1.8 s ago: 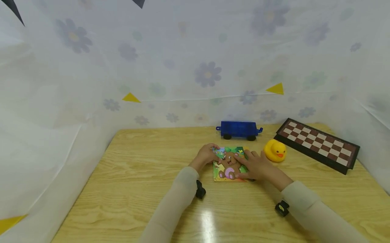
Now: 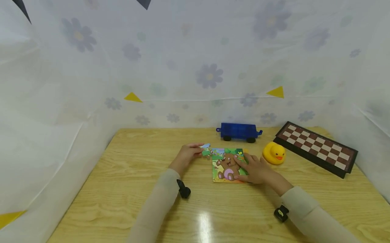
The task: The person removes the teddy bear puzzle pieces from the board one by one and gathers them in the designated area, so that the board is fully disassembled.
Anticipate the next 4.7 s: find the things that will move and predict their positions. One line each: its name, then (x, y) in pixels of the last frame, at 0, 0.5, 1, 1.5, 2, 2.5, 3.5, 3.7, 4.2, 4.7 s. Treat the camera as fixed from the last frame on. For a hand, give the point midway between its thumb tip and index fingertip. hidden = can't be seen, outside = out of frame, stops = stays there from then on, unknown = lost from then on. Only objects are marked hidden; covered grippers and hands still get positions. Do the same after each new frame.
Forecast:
blue and green corner puzzle piece: (206, 150) (185, 150) (176, 151) (173, 152) stops
left hand: (206, 147) (185, 146) (175, 147) (172, 150) (171, 149) (179, 145) (217, 152) (221, 152) stops

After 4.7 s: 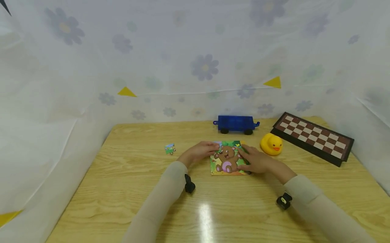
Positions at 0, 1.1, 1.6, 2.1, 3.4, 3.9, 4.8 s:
brown and green bear-head puzzle piece: (227, 146) (227, 146) (227, 146) (227, 147) (222, 145) (207, 141) (183, 141)
left hand: (221, 147) (219, 145) (220, 144) (225, 145) (218, 142) (203, 139) (178, 138)

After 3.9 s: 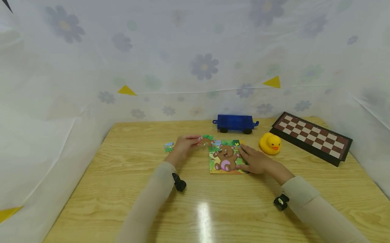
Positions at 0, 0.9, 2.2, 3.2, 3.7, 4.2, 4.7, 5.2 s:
brown and green bear-head puzzle piece: (206, 140) (182, 140) (183, 144) stops
left hand: (202, 138) (177, 137) (183, 136) (217, 139) (229, 144) (233, 146) stops

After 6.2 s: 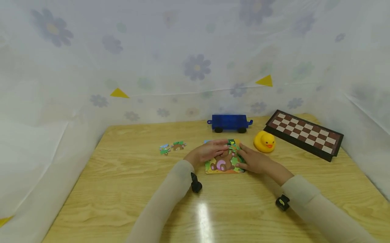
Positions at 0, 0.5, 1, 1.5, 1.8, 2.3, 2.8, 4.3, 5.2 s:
dark green and yellow corner puzzle piece: (233, 144) (233, 144) (234, 145) (235, 144) (235, 144) (224, 140) (200, 138) (189, 144) (188, 142)
left hand: (229, 144) (230, 142) (234, 142) (233, 143) (234, 142) (222, 137) (200, 135) (189, 139) (203, 144)

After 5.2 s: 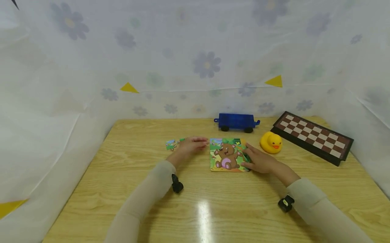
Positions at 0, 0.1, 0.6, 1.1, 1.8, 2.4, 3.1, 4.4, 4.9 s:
left hand: (209, 142) (210, 144) (214, 148) (218, 152) (218, 154) (219, 156) (218, 157) (220, 155) (221, 155)
right hand: (244, 158) (243, 157) (243, 157) (243, 157) (242, 158) (237, 162) stops

